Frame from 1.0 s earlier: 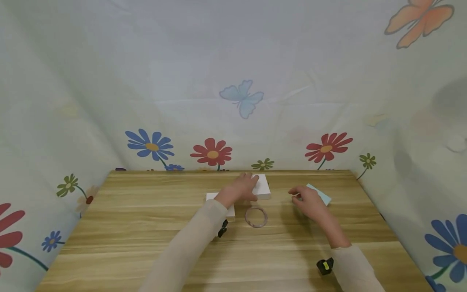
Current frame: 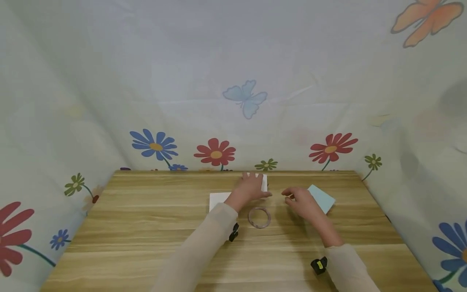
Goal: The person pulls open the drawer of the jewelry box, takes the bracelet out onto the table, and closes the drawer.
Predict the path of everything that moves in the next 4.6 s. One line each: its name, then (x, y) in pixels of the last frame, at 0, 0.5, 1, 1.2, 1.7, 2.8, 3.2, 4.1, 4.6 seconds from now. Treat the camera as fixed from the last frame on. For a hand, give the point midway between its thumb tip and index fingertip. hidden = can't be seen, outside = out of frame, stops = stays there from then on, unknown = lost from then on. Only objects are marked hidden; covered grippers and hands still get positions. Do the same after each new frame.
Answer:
right hand: (277, 194) (274, 194) (269, 192) (267, 189) (257, 184) (257, 184) (257, 184) (258, 184) (267, 188)

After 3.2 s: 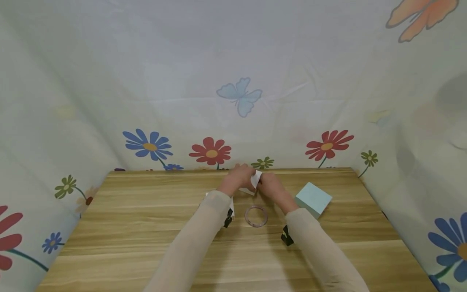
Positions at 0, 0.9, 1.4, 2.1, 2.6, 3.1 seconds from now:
right hand: (254, 182) (254, 182) (263, 186) (275, 189) stops

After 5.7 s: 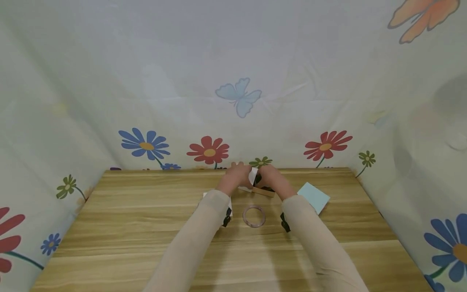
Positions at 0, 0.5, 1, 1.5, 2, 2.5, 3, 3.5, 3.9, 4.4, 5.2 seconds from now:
purple bangle bracelet: hidden (260, 178) (266, 192) (274, 208) (272, 210) (269, 209) (268, 211) (267, 210) (274, 212) stops
right hand: (252, 183) (252, 181) (256, 188) (265, 207) (263, 206) (261, 205) (258, 209) (259, 207) (271, 184) (273, 184) (268, 186)

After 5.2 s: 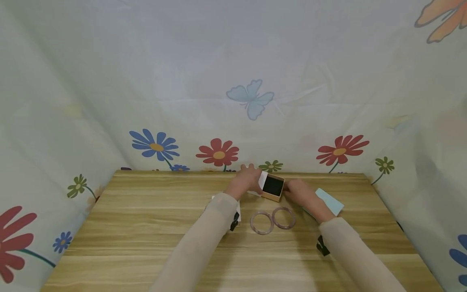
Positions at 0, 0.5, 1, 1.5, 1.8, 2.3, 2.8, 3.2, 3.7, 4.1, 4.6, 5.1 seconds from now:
right hand: (278, 190) (278, 191) (276, 190) (274, 190) (273, 189) (272, 189) (267, 187) (258, 185) (256, 185) (258, 184) (269, 184) (276, 188)

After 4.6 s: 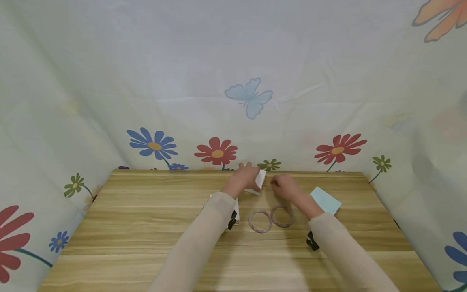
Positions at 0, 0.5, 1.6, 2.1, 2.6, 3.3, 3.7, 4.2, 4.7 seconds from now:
white jewelry box with drawer: (258, 181) (258, 181) (259, 178) (264, 182) (265, 182) (277, 183) stops
left hand: (255, 182) (255, 181) (257, 178) (261, 186) (262, 187) (274, 187) (274, 187) (277, 193) (293, 203)
right hand: (267, 183) (274, 187) (281, 198) (281, 198) (279, 197) (280, 194) (286, 191) (300, 190) (321, 198)

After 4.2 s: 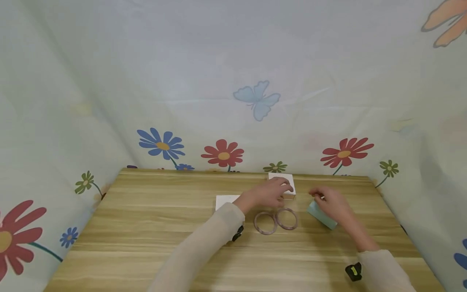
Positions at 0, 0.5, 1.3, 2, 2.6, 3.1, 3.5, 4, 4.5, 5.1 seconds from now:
light teal jewelry box: (321, 211) (321, 211) (330, 211) (333, 208) (328, 207) stops
left hand: (282, 195) (298, 206) (321, 219) (333, 216) (326, 212) unknown
right hand: (305, 192) (326, 202) (339, 211) (339, 216) (333, 213) (332, 212) stops

